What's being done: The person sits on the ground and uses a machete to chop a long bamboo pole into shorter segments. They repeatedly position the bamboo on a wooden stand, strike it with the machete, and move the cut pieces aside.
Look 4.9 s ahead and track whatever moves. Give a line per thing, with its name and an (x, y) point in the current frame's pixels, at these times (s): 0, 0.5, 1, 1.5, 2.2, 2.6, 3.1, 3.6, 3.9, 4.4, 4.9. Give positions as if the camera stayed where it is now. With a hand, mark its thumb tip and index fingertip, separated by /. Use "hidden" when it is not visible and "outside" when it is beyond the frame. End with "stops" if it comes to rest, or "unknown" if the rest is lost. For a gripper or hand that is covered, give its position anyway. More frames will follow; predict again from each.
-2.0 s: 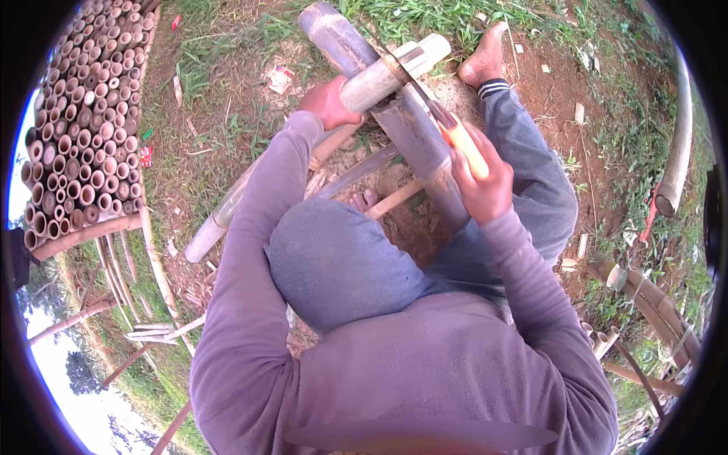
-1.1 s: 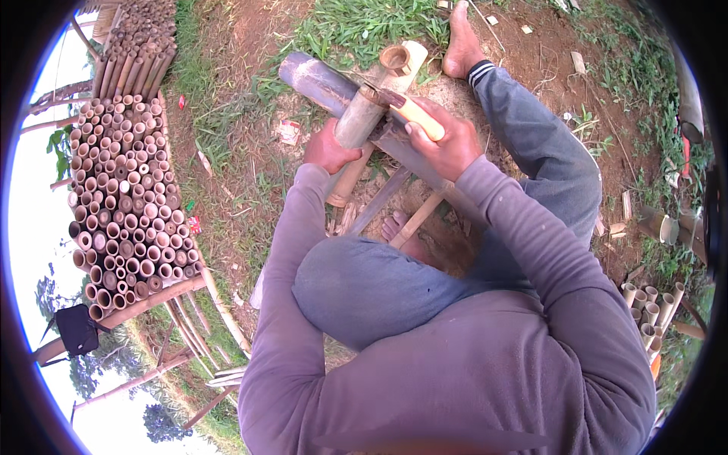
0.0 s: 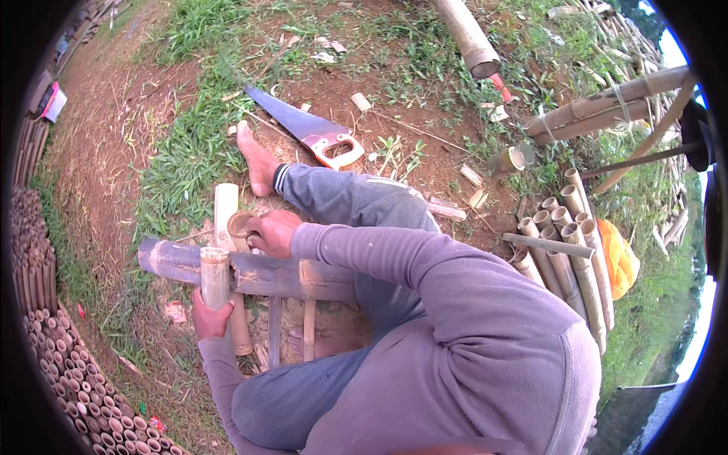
long green bamboo pole: (216, 296) (210, 297) (154, 329) (117, 430) (223, 319) (216, 333) (216, 333) (216, 333) (216, 333) (214, 322) (218, 312)
short bamboo ring: (241, 225) (636, 230) hidden hidden hidden hidden hidden hidden hidden hidden hidden
flat split bamboo measuring strip: (274, 347) (274, 347) (274, 347) (274, 347) (274, 347) (274, 347) (258, 427) (238, 370) (227, 368) (214, 353) (211, 354)
left hand: (231, 303)/(205, 287) (226, 306)/(200, 286) (188, 362)/(148, 349) unknown
right hand: (252, 242)/(257, 234) (636, 231)/(631, 229) (548, 184)/(548, 169) (353, 238)/(343, 210) (282, 240)/(275, 217) (297, 294)/(281, 287) (283, 316)/(257, 306) (269, 280)/(247, 273) (245, 275)/(223, 266) (235, 234)/(218, 218) (343, 153)/(341, 144)

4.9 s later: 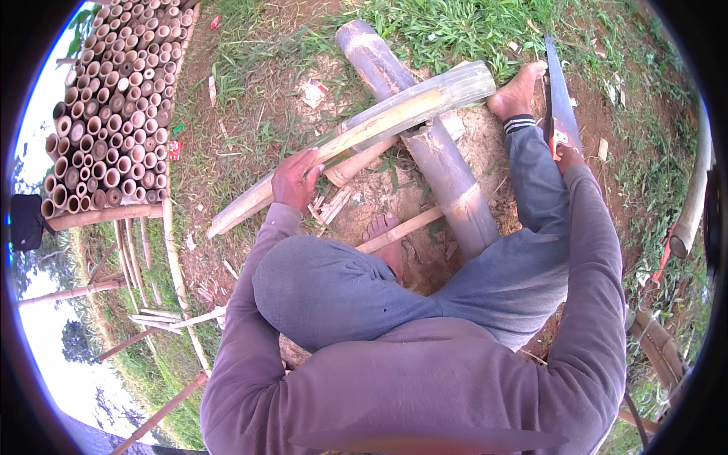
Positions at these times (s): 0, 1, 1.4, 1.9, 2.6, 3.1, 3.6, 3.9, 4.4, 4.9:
hand saw with orange handle: (562, 108) (499, 177) (496, 181) (486, 167) (481, 160) (470, 144) (457, 132) (466, 143) (458, 109) (450, 93)
long green bamboo pole: (347, 134) (340, 136) (340, 136) (337, 135) (339, 138) (337, 140) (339, 146) stops
flat split bamboo measuring strip: (318, 155) (328, 150) (329, 149) (327, 149) (325, 153) (322, 205) stops
left hand: (319, 168)/(314, 150) (312, 167)/(307, 147) (310, 167)/(306, 148) (310, 168)/(306, 149) (313, 172)/(309, 153) (347, 186)/(330, 152) (352, 164)/(337, 134) stops
right hand: (553, 157)/(558, 151) (504, 246)/(521, 229) (500, 247)/(517, 229) (491, 228)/(506, 213) (490, 221)/(504, 207) (489, 210)/(510, 184) (491, 202)/(506, 170) (502, 210)/(516, 180) (495, 164)/(507, 140) (486, 140)/(492, 116)

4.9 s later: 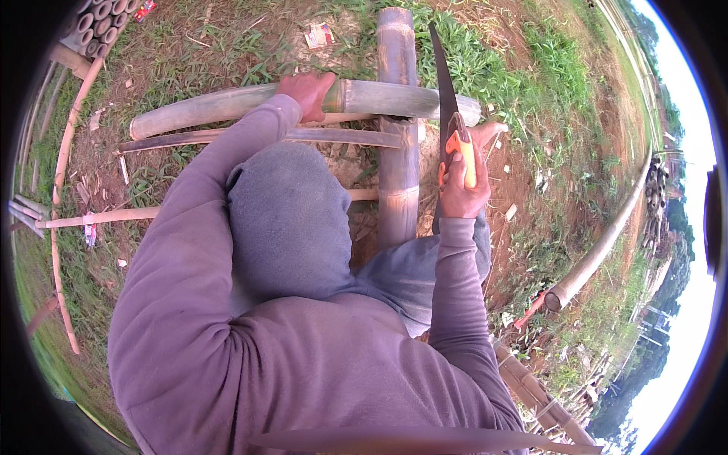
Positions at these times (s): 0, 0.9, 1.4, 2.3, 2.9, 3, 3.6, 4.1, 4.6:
hand saw with orange handle: (450, 111) (451, 118) (449, 131) (449, 190) (447, 162) (450, 137) (451, 123) (450, 110) (450, 105)
left hand: (317, 115)/(323, 86) (336, 115)/(339, 81) (338, 116)/(340, 84) (335, 117)/(340, 86) (335, 119)/(341, 90) (336, 118)/(343, 87) (353, 117)/(350, 85) (348, 115)/(353, 83) (344, 116)/(352, 86)
right hand: (457, 158)/(469, 145) (452, 167)/(467, 156) (450, 187)/(465, 176) (452, 249)/(469, 232) (452, 233)/(467, 217) (454, 205)/(466, 192) (459, 182)/(468, 169) (457, 166)/(469, 153) (457, 160)/(465, 149)

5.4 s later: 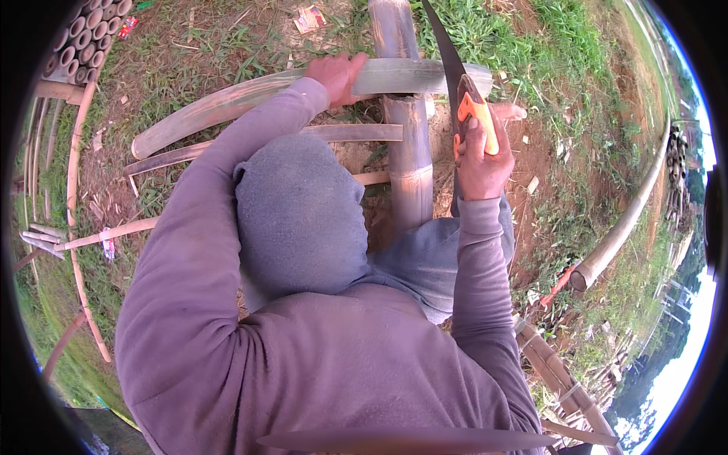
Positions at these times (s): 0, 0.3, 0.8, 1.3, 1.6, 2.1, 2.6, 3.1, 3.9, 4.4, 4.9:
hand saw with orange handle: (457, 75) (467, 166) (464, 159) (465, 166) (456, 74) (459, 84) (462, 160) (460, 132) (458, 107) (458, 77) (456, 76)
right hand: (471, 131)/(481, 118) (481, 237)/(494, 212) (479, 226)/(487, 204) (480, 236)/(488, 212) (468, 133)/(479, 120) (474, 144)/(482, 129) (475, 230)/(487, 208) (472, 205)/(483, 185) (471, 173)/(484, 157) (469, 124)/(478, 110) (466, 133)/(479, 118)

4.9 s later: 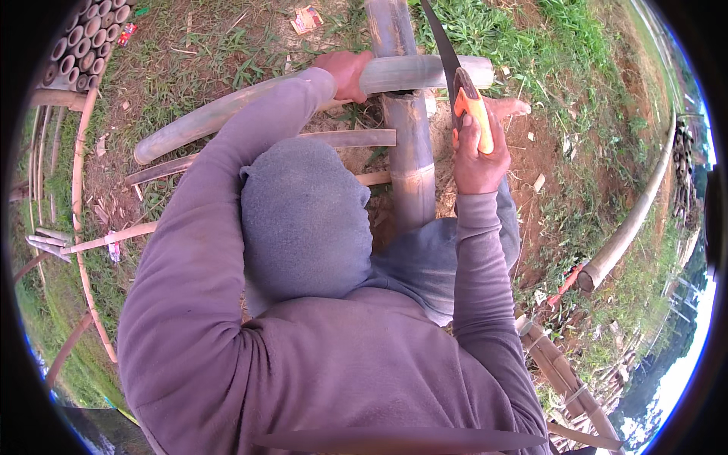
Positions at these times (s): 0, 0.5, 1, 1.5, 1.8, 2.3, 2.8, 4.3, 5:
hand saw with orange handle: (454, 71) (455, 68) (456, 87) (465, 134) (457, 68) (459, 88) (458, 102) (454, 86) (455, 77)
left hand: (358, 98)/(367, 64) (358, 99)/(368, 66) (359, 99)/(369, 73) (360, 98)/(363, 63) (363, 99)/(368, 65) (363, 100)/(369, 65) (362, 99)/(371, 69) (359, 92)/(367, 60) (342, 101)/(342, 56)
right hand: (466, 129)/(479, 113) (467, 134)/(480, 120) (472, 155)/(482, 139) (483, 206)/(493, 187) (473, 123)/(482, 109) (473, 143)/(488, 127) (475, 162)/(487, 145) (472, 146)/(481, 132) (471, 129)/(484, 113)

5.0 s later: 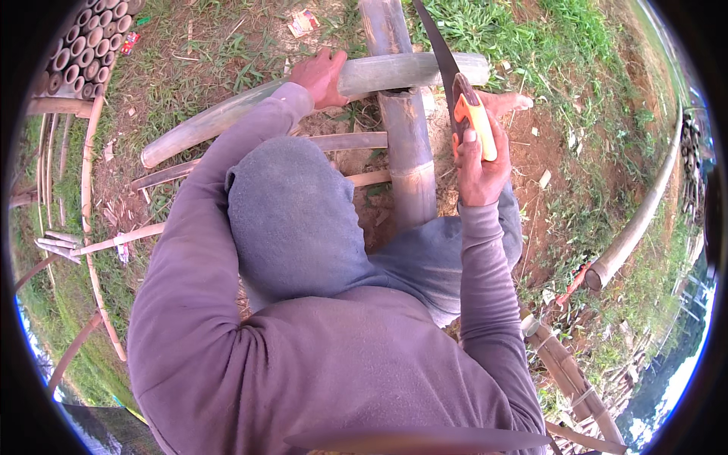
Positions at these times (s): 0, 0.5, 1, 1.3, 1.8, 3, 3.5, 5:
hand saw with orange handle: (452, 74) (467, 167) (465, 161) (451, 72) (450, 72) (454, 108) (453, 103) (457, 146)
right hand: (468, 126)/(482, 109) (480, 240)/(492, 216) (482, 235)/(496, 211) (468, 129)/(480, 115) (464, 122)/(476, 110) (465, 176)/(483, 158) (459, 168)/(477, 149) (466, 216)/(486, 194)

